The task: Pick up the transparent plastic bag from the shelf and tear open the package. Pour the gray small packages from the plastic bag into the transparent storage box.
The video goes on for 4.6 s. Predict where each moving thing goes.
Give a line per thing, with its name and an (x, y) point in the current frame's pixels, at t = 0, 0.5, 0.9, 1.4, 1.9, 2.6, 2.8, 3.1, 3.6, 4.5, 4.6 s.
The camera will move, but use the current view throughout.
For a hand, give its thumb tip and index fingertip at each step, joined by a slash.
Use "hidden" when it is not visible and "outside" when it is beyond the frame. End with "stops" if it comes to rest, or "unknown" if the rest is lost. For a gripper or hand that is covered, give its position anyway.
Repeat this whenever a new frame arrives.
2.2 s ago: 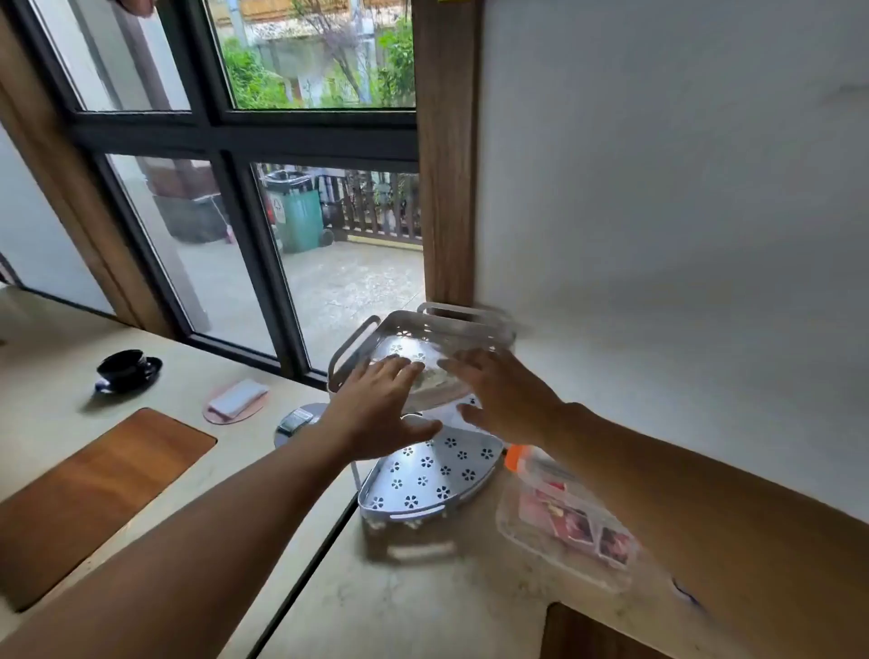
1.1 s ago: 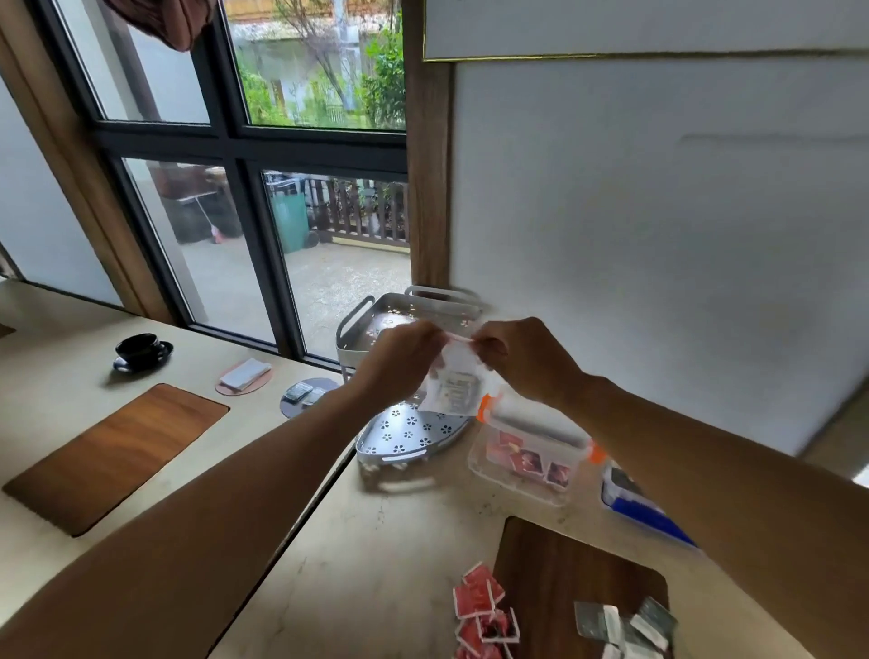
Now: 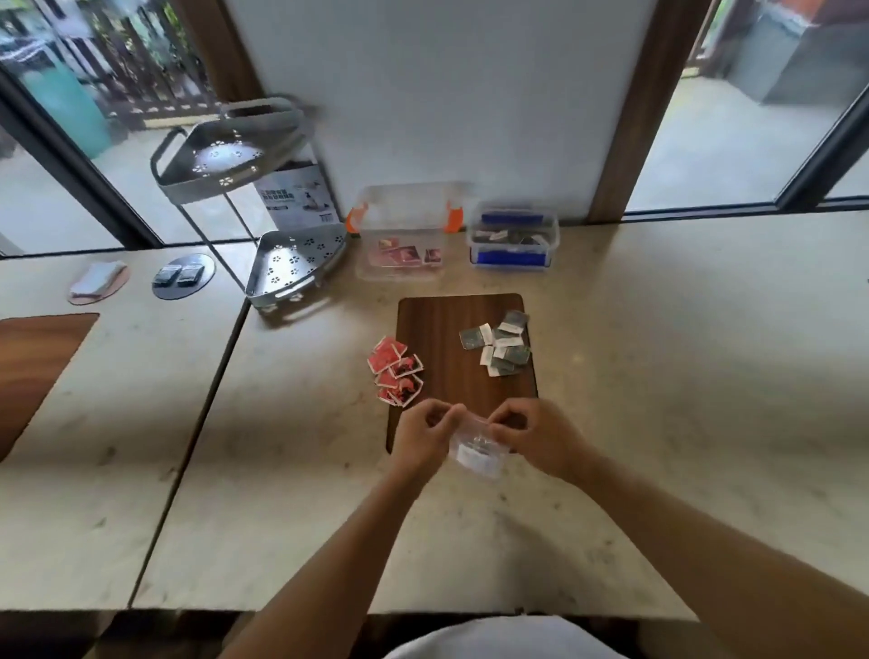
transparent plastic bag: (477, 446) (492, 484) (495, 489) (491, 492) (495, 487) (500, 478) (494, 468) (484, 452) (491, 391) (520, 230) (519, 225)
gray packet with white label: (477, 458) hidden hidden hidden hidden (499, 487) (495, 469) (483, 460) (502, 405) (520, 239) (518, 232)
left hand: (461, 410)/(459, 419) (497, 474)/(505, 491) (492, 483)/(501, 492) (488, 487)/(498, 498) (484, 480)/(491, 503) (487, 487)/(482, 496) (512, 512)/(484, 472) (504, 486)/(480, 464) (493, 422)/(499, 413) (511, 251)/(514, 258) (511, 243)/(514, 250)
right hand: (486, 432)/(486, 432) (502, 478)/(499, 491) (499, 485)/(497, 489) (498, 488)/(494, 500) (492, 483)/(493, 490) (516, 462)/(515, 464) (514, 453)/(510, 455) (502, 439)/(497, 442) (521, 410)/(527, 399) (532, 250)/(527, 253) (532, 242)/(527, 246)

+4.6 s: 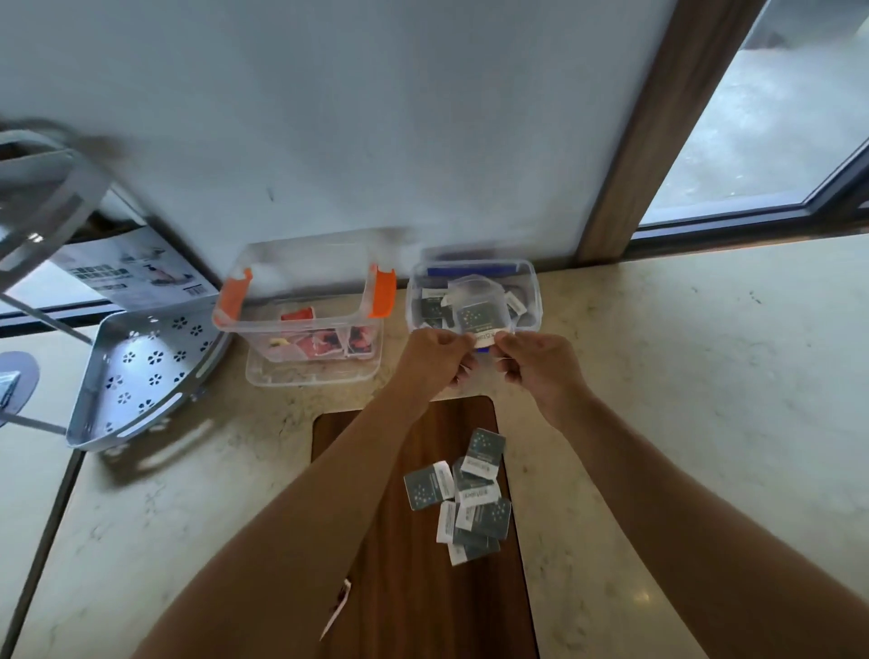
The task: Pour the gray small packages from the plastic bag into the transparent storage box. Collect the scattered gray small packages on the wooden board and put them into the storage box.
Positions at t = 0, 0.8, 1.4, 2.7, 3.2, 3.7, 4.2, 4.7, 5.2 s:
transparent plastic bag: (478, 310) (471, 313) (476, 347) outside outside hidden hidden hidden hidden
bunch of gray packets: (477, 512) (477, 512) (477, 512) (477, 512) (477, 512) (477, 512) (477, 512) (477, 512) (440, 593)
left hand: (468, 336)/(474, 350) (451, 324)/(455, 340) (452, 373)/(462, 384) outside outside outside (440, 636)/(448, 656) (454, 561)/(464, 573) (433, 563)/(448, 553)
right hand: (500, 337)/(494, 349) (489, 323)/(488, 341) (498, 373)/(495, 383) outside outside outside (497, 602)/(495, 603) (503, 525)/(499, 551) (440, 618)/(445, 644)

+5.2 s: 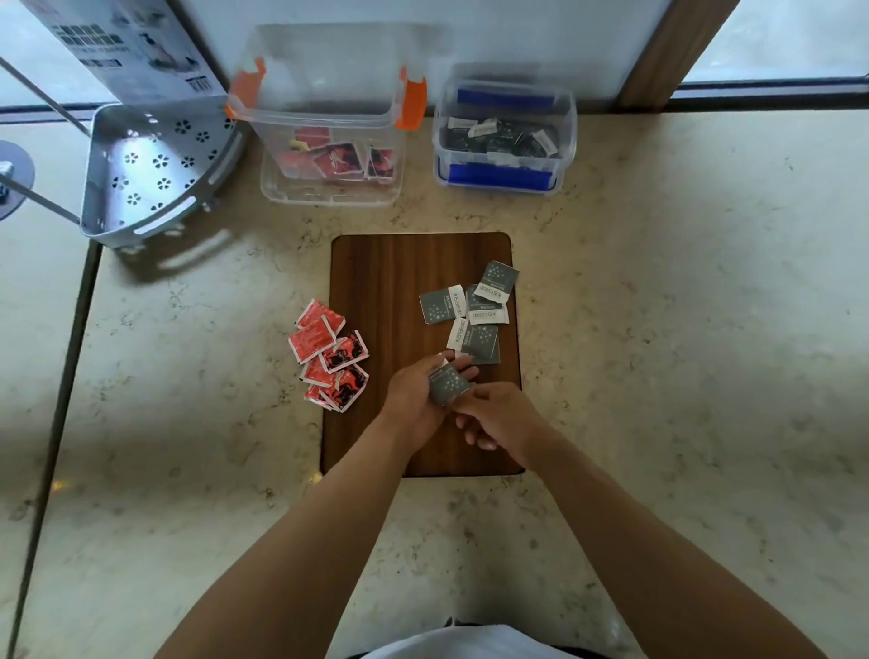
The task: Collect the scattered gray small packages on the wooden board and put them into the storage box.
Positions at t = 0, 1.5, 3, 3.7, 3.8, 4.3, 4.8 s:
bunch of gray packets: (448, 385) (421, 386) (431, 372) (434, 374) (433, 372) (434, 354) (429, 364)
gray packet with white label: (443, 304) (443, 304) (428, 365) hidden hidden hidden hidden
gray packet with white label: (497, 281) (497, 281) (497, 281) (504, 285) (511, 294) (435, 349) hidden
left hand: (444, 361)/(457, 358) (393, 338)/(429, 354) (418, 336)/(444, 339) (431, 373)/(445, 339) (432, 367)/(446, 336) (420, 308)/(449, 317) (432, 350)/(445, 324)
right hand: (448, 398)/(451, 417) (464, 368)/(481, 352) (436, 343)/(430, 336) (508, 314)/(491, 279) (511, 309)/(507, 282) (451, 314)/(447, 329) (477, 318)/(484, 281)

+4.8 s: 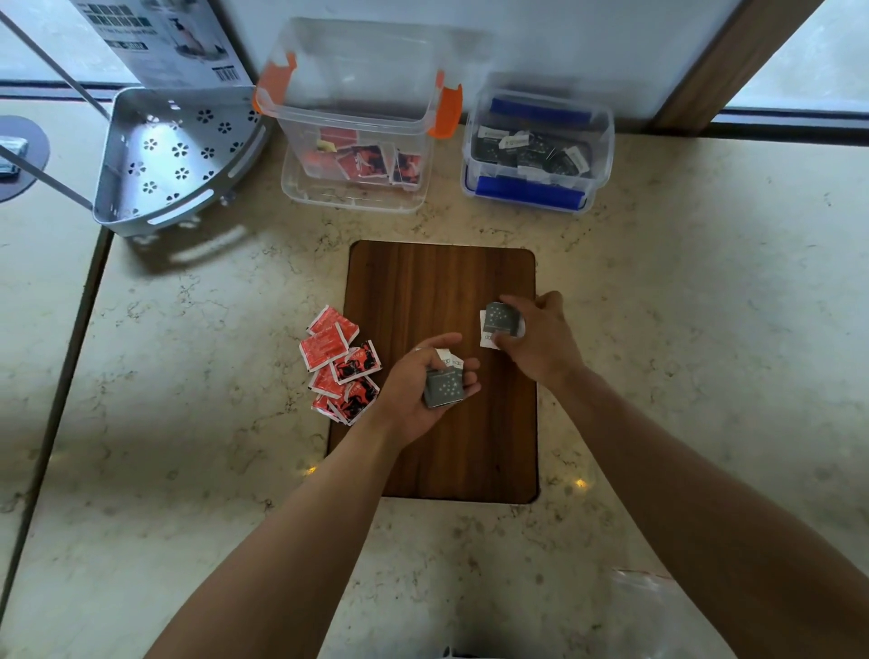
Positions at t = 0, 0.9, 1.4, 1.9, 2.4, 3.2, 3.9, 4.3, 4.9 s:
bunch of gray packets: (444, 382) (444, 377) (442, 376) (444, 384) (436, 375) (536, 194) (542, 143) (546, 139) (536, 144)
left hand: (449, 369)/(463, 341) (452, 348)/(450, 334) (445, 368)/(445, 336) (440, 346)/(457, 346) (431, 338)/(437, 332) (525, 178)/(525, 177) (537, 115)/(534, 131) (523, 119)/(517, 126) (448, 193)/(449, 149)
right hand: (496, 337)/(505, 298) (469, 351)/(479, 379) (511, 323)/(518, 320) (482, 355)/(475, 357) (457, 365)/(469, 363) (555, 186)/(549, 198) (561, 124)/(557, 137) (564, 132)/(563, 135) (489, 191)/(501, 165)

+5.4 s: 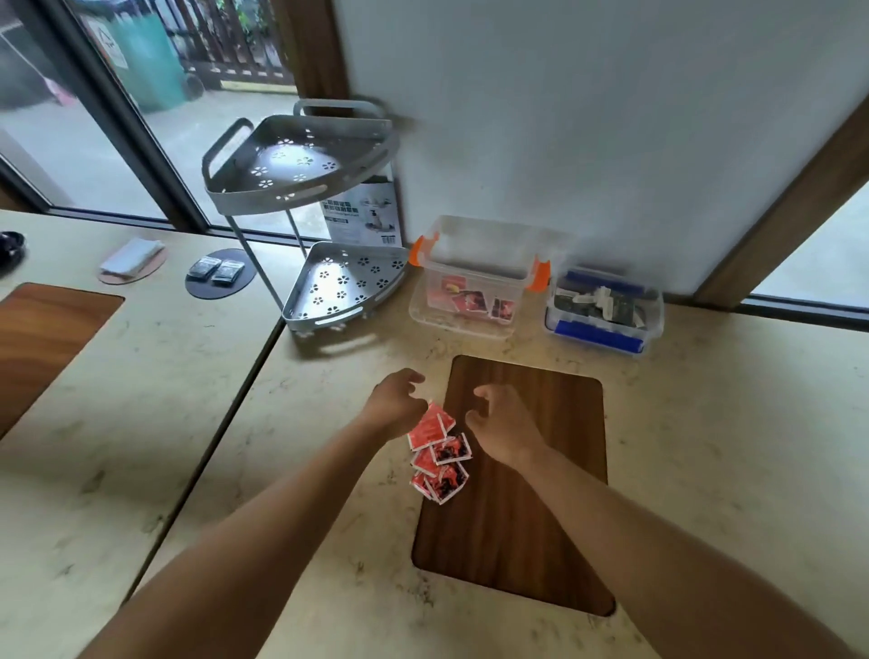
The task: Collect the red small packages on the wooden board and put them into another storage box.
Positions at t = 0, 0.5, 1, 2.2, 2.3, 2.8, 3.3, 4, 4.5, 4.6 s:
bunch of red packets: (440, 457) (440, 457) (440, 457) (389, 476) (395, 473) (398, 481) (400, 494) (411, 507) (401, 509) (397, 512)
left hand: (419, 407)/(420, 380) (396, 434)/(397, 421) (396, 423)/(406, 405) (377, 436)/(408, 446) (384, 433)/(412, 443) (402, 452)/(413, 448) (390, 455)/(413, 463) (413, 450)/(448, 487) (398, 514)/(414, 483) (396, 510)/(412, 484)
right hand: (468, 410)/(474, 389) (440, 437)/(453, 430) (414, 422)/(420, 432) (454, 449)/(454, 438) (435, 454)/(437, 450) (450, 486)/(471, 469) (450, 473)/(452, 466) (447, 491)/(419, 497) (441, 490)/(454, 462) (435, 502)/(452, 464)

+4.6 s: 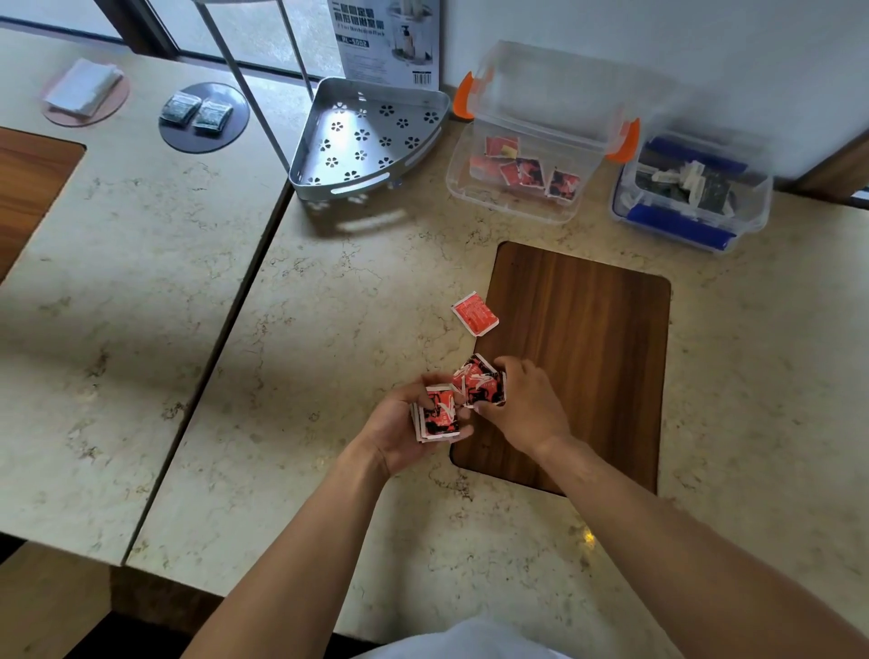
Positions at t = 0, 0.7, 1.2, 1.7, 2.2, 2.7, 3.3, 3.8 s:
bunch of red packets: (437, 413) (438, 403) (423, 408) (429, 391) (427, 383) (435, 375) (458, 380) (466, 325)
red packet with white edges: (475, 314) (475, 314) (475, 314) (475, 314) (473, 312) (469, 330) hidden hidden
left hand: (438, 413)/(454, 386) (430, 362)/(458, 373) (434, 372)/(443, 374) (432, 355)/(449, 360) (431, 349)/(438, 350) (427, 331)/(453, 347) (482, 363)/(487, 355) (479, 320)/(479, 290)
right hand: (475, 404)/(494, 364) (475, 382)/(477, 387) (482, 388)/(459, 360) (454, 360)/(464, 373) (474, 320)/(492, 304) (456, 352)/(467, 336) (479, 356)/(449, 351) (483, 323)/(467, 343)

